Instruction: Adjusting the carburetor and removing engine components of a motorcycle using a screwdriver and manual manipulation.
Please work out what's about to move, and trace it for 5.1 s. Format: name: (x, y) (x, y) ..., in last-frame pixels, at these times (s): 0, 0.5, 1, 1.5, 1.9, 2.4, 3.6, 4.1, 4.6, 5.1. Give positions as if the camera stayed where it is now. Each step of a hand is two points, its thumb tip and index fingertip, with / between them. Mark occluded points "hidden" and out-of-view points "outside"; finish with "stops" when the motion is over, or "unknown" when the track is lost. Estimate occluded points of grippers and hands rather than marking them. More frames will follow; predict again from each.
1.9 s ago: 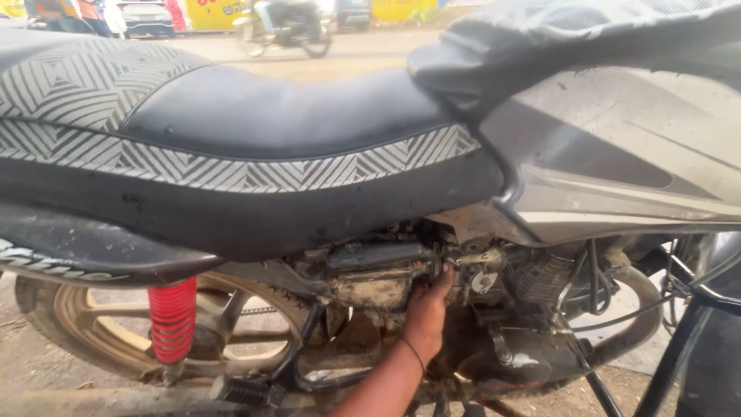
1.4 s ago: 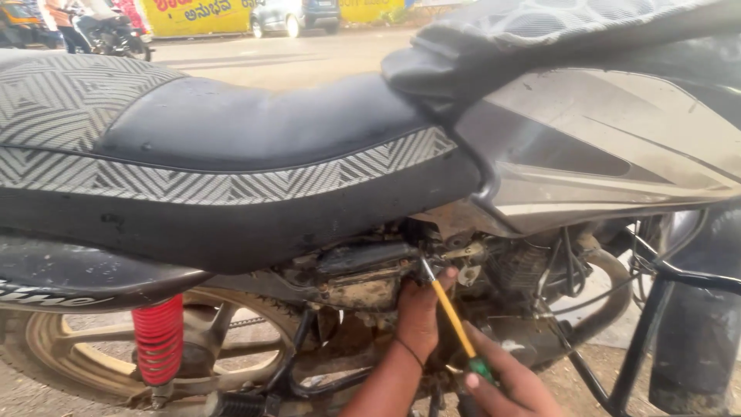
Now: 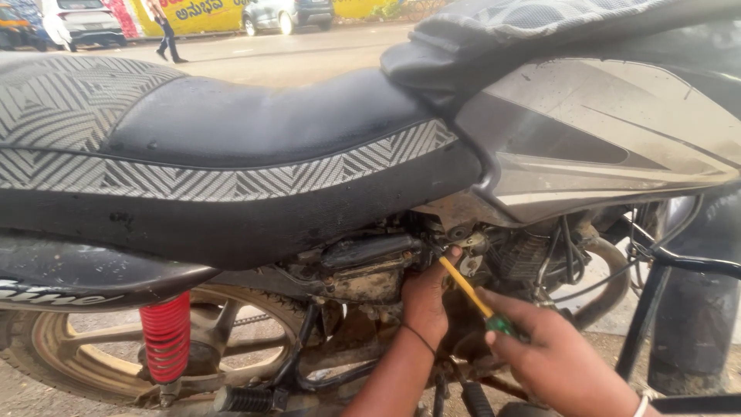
green-handled screwdriver with yellow shaft: (491, 316) (499, 318) (503, 310) (500, 309) (501, 310) (516, 306) (513, 307) (514, 304) (539, 312) (525, 308)
silver metal carburetor: (433, 259) (437, 260) (437, 257) (437, 256) (439, 254) (439, 259) (453, 262) (449, 264) (449, 258) (448, 253)
left hand: (456, 253)/(448, 258) (460, 255)/(448, 248) (455, 256)/(453, 252) (455, 252)/(449, 253) (455, 253)/(458, 252) (451, 258)/(447, 250) (442, 264)/(434, 250) (439, 265)/(432, 261) (447, 259)/(445, 256) (468, 253)/(452, 251)
right hand: (490, 341)/(479, 294) (553, 332)/(544, 334) (545, 342)/(563, 341) (512, 361)/(520, 352) (519, 369)/(525, 358) (533, 354)/(572, 326) (535, 359)/(544, 349) (516, 365)/(563, 333) (581, 349)/(598, 346) (555, 343)/(571, 330)

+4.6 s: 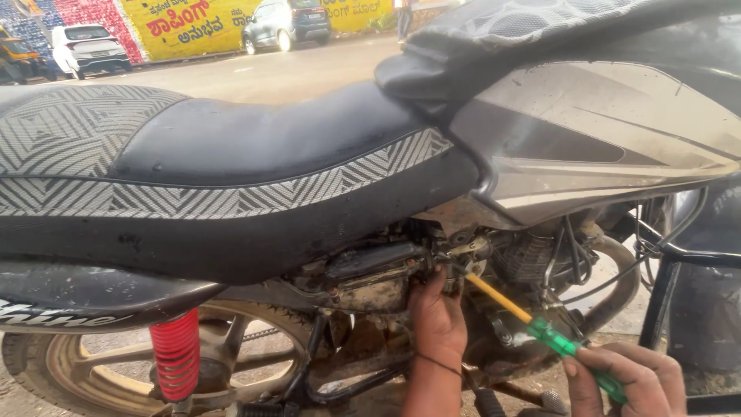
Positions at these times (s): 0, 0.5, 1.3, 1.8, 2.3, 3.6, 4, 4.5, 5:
green-handled screwdriver with yellow shaft: (531, 321) (517, 317) (523, 277) (528, 259) (520, 256) (452, 273) (468, 281) (469, 279) (452, 297)
left hand: (440, 270)/(438, 267) (460, 263)/(446, 262) (460, 251)/(445, 270) (456, 257)/(449, 263) (459, 259)/(452, 256) (423, 276)/(425, 269) (434, 279)/(432, 271) (430, 271)/(431, 258) (431, 275)/(442, 263)
right hand: (575, 357)/(592, 354) (548, 352)/(564, 338) (528, 302)/(508, 271) (540, 274)/(514, 252) (529, 282)/(512, 263) (446, 279)/(459, 268) (464, 291)/(471, 288) (462, 282)/(448, 255) (438, 288)/(436, 264)

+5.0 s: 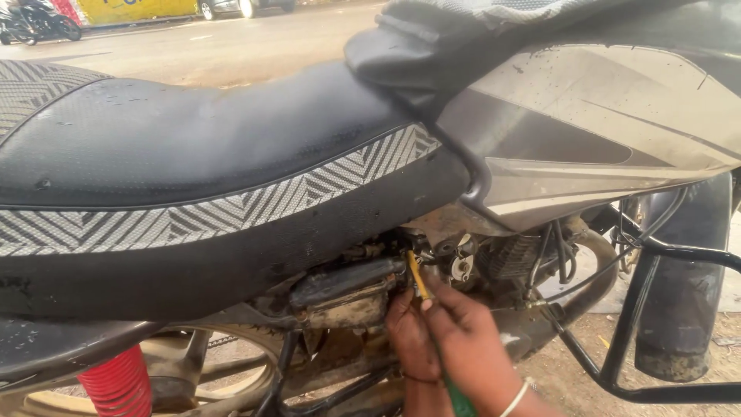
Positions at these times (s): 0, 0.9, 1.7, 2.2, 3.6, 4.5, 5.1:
green-handled screwdriver with yellow shaft: (433, 322) (482, 318) (406, 325) (402, 321) (457, 378) (472, 345) (489, 354)
silver metal carburetor: (426, 281) (427, 287) (412, 288) hidden (414, 283) (422, 272) (420, 279)
left hand: (407, 289)/(421, 276) (405, 297)/(409, 286) (405, 310)/(416, 305) (423, 311)/(429, 313) (401, 287)/(419, 280) (392, 283)/(407, 271) (400, 279)/(408, 264)
right hand: (417, 313)/(414, 281) (464, 310)/(440, 282) (401, 312)/(407, 279) (393, 307)/(407, 272) (462, 389)/(454, 350) (473, 366)/(460, 321) (488, 371)/(495, 330)

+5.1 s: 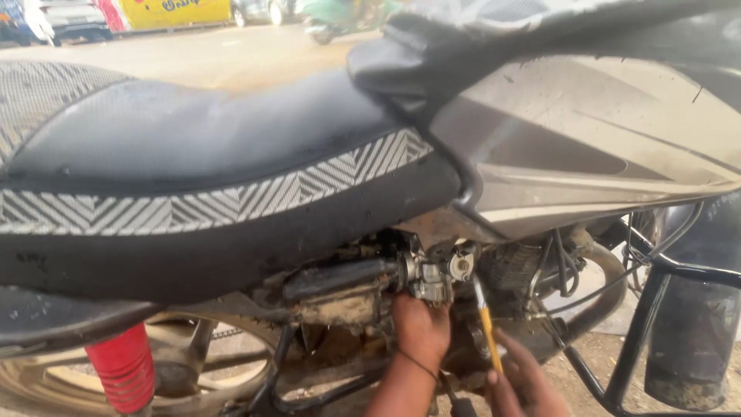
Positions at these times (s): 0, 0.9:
green-handled screwdriver with yellow shaft: (496, 359) (450, 325)
left hand: (411, 278)/(420, 264) (437, 307)/(433, 306)
right hand: (493, 376)/(503, 336) (443, 323)/(447, 280)

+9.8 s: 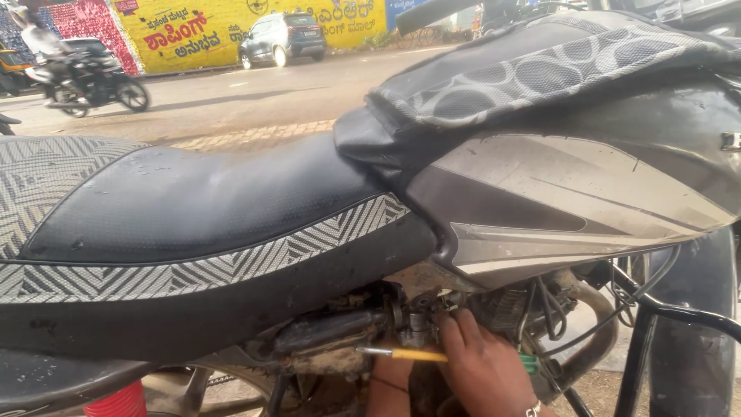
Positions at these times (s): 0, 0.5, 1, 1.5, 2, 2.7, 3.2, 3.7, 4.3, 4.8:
green-handled screwdriver with yellow shaft: (446, 357) (450, 337) (450, 334) (456, 345) (455, 349) (454, 349) (438, 360) (449, 377) (503, 400) (504, 368)
silver metal carburetor: (419, 323) (416, 325) (423, 323) (427, 322) (425, 319) (422, 324) (418, 321) (426, 337) (421, 342) (416, 339)
left hand: (402, 365)/(403, 351) (410, 332)/(412, 321) (402, 327)/(410, 320) (393, 323)/(410, 317) (391, 314)/(404, 301) (400, 343)/(406, 338) (396, 344)/(404, 342) (426, 346)/(424, 340) (407, 334)/(410, 335) (407, 323)/(419, 328)
right hand: (456, 349)/(445, 314) (440, 347)/(449, 325) (437, 346)/(450, 320) (447, 353)/(455, 329) (444, 354)/(454, 311) (452, 346)/(451, 302) (446, 346)/(449, 305) (456, 371)/(461, 326) outside/(502, 396) (520, 398)/(491, 339)

